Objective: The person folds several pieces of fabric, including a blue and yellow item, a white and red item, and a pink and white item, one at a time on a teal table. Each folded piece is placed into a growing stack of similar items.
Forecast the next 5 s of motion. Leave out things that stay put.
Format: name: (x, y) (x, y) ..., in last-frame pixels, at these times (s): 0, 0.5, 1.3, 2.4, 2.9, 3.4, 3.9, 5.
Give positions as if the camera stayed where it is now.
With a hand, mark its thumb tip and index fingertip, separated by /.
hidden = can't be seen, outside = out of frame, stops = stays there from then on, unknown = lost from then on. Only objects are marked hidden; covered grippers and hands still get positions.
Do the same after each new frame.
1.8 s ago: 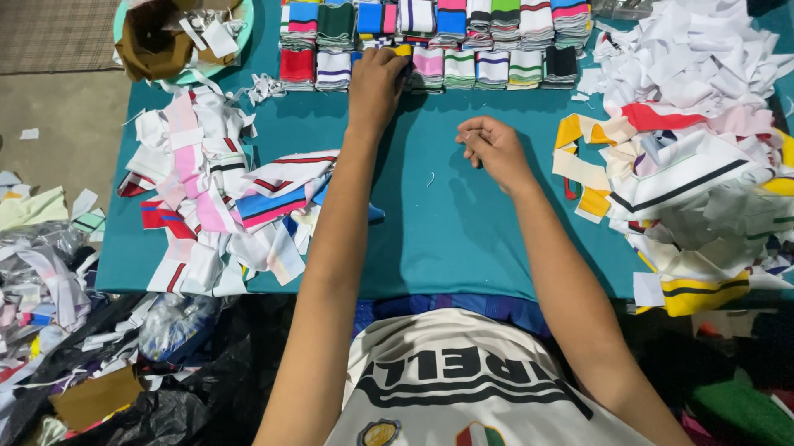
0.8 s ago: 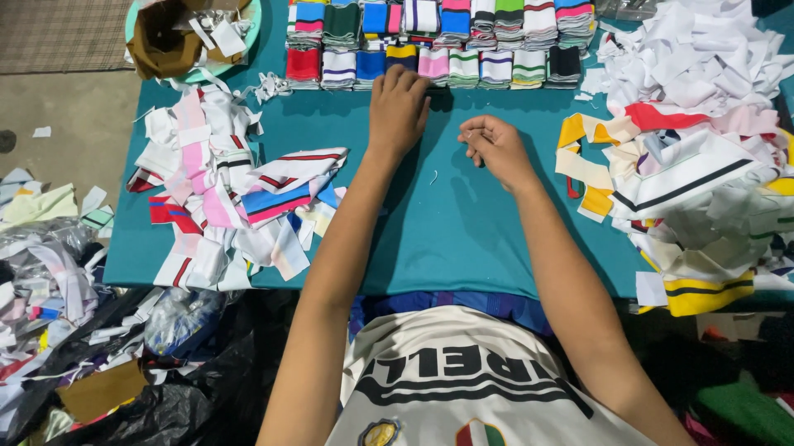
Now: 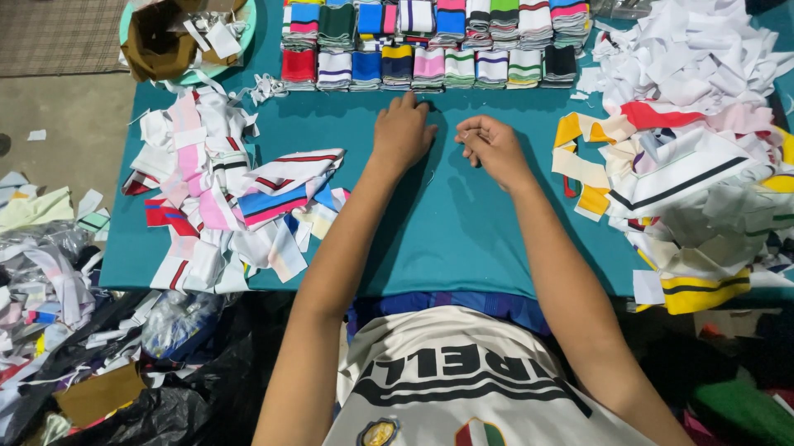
white fabric strip with red stripe: (295, 168) (290, 172) (430, 121) (461, 176) (474, 158) (459, 117) (435, 121) (453, 143)
left hand: (433, 128)/(425, 112) (359, 145)/(352, 146) (424, 124)/(423, 114) (464, 154)/(463, 115) (468, 141)/(464, 147) (404, 133)/(398, 105) (347, 99)/(354, 86) (459, 131)/(453, 134)
right hand: (463, 132)/(459, 130) (455, 137)/(451, 129) (599, 100)/(581, 102) (457, 139)/(456, 139) (484, 121)/(482, 117) (610, 82)/(602, 76) (600, 86)/(599, 59) (468, 122)/(467, 130)

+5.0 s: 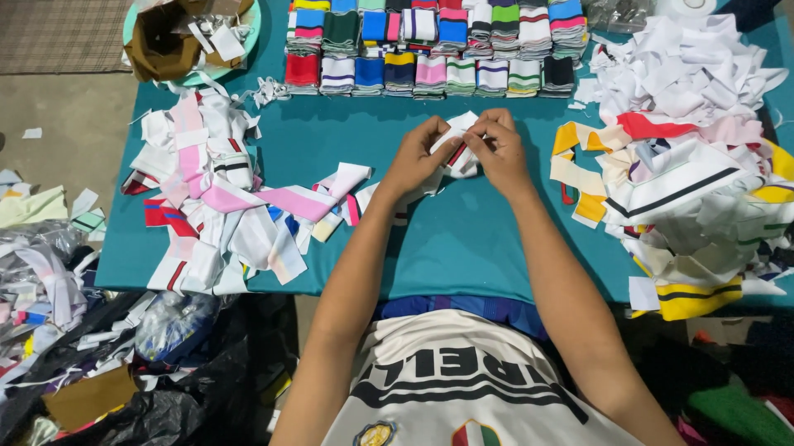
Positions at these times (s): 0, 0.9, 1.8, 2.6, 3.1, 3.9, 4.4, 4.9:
left hand: (458, 140)/(452, 142) (459, 139)/(460, 138) (460, 134)/(462, 138) (458, 131)/(460, 136) (456, 132)/(456, 146) (457, 147)/(456, 146) (447, 133)/(460, 135) (457, 142)/(453, 114)
right hand: (466, 131)/(466, 139) (472, 134)/(463, 141) (471, 134)/(465, 137) (465, 139)/(462, 147) (460, 142)/(459, 148) (462, 142)/(461, 140) (478, 144)/(464, 143) (460, 137)/(457, 135)

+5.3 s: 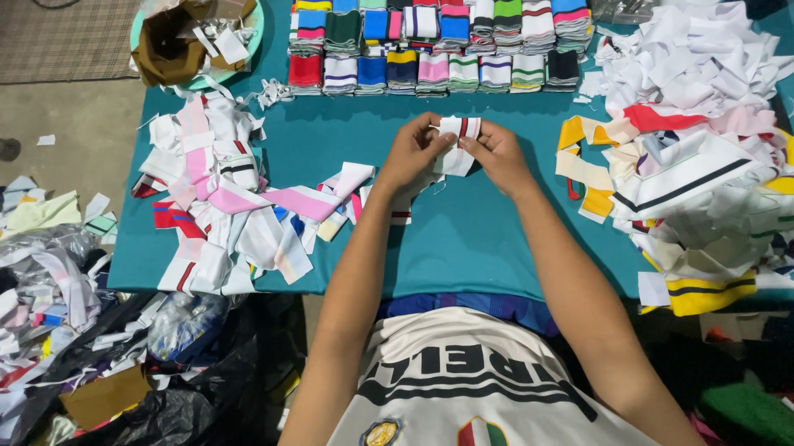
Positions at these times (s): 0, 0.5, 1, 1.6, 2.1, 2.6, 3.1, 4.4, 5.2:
white fabric strip with red stripe: (455, 149) (456, 148) (456, 144) (455, 150) (479, 149) (495, 171) (467, 195) stops
left hand: (456, 141)/(452, 131) (462, 141)/(458, 133) (452, 140)/(455, 133) (456, 140)/(458, 128) (475, 171)/(478, 164) (481, 174)/(477, 167) (454, 133)/(451, 134) (463, 135)/(458, 133) (447, 134)/(455, 132)
right hand: (458, 137)/(455, 135) (459, 137)/(453, 132) (461, 138)/(458, 131) (471, 131)/(460, 121) (507, 107)/(504, 107) (533, 83)/(532, 79) (460, 132)/(456, 132) (465, 128)/(459, 123) (470, 138)/(465, 130)

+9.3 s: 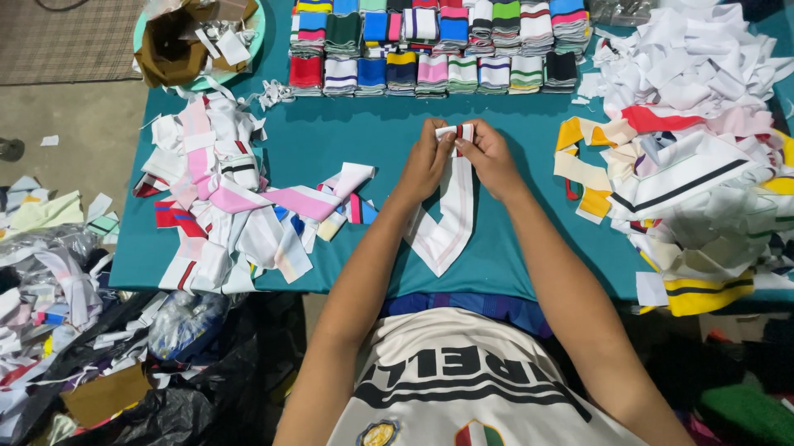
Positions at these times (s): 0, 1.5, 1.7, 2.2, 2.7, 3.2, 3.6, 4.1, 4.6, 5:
white fabric strip with red stripe: (457, 198) (439, 141) (427, 133) (424, 173) (448, 181) (470, 174) stops
left hand: (448, 132)/(450, 135) (399, 82)/(397, 78) (356, 80)/(353, 78) (353, 77)/(352, 73) (456, 133)/(457, 120) (471, 145)/(465, 158) (454, 123)/(457, 125) (447, 126)/(450, 125) (451, 129)/(458, 124) (456, 132)/(459, 128)
right hand: (456, 139)/(453, 133) (443, 162)/(432, 150) (480, 182)/(465, 177) (515, 216)/(499, 215) (455, 129)/(454, 116) (489, 113)/(490, 107) (467, 128)/(466, 123) (461, 130)/(459, 136) (461, 129)/(460, 129) (469, 132)/(462, 127)

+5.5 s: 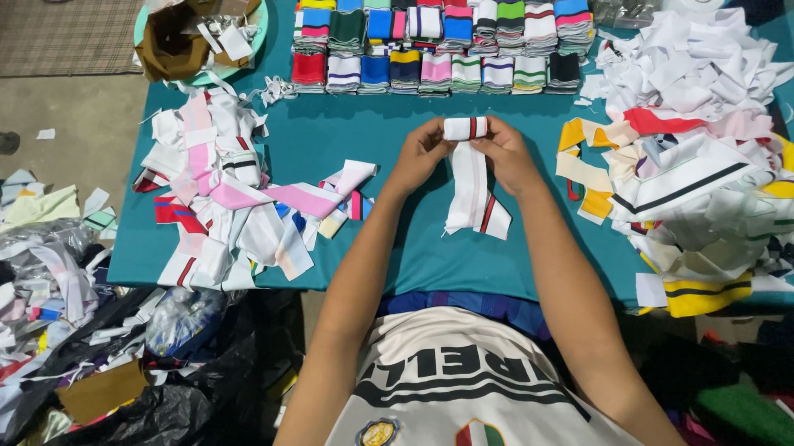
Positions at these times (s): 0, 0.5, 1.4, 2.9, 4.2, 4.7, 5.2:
left hand: (456, 139)/(463, 135) (461, 137)/(464, 124) (448, 123)/(450, 125) (457, 140)/(455, 123) (463, 139)/(464, 126) (454, 141)/(464, 131) (443, 134)/(456, 134)

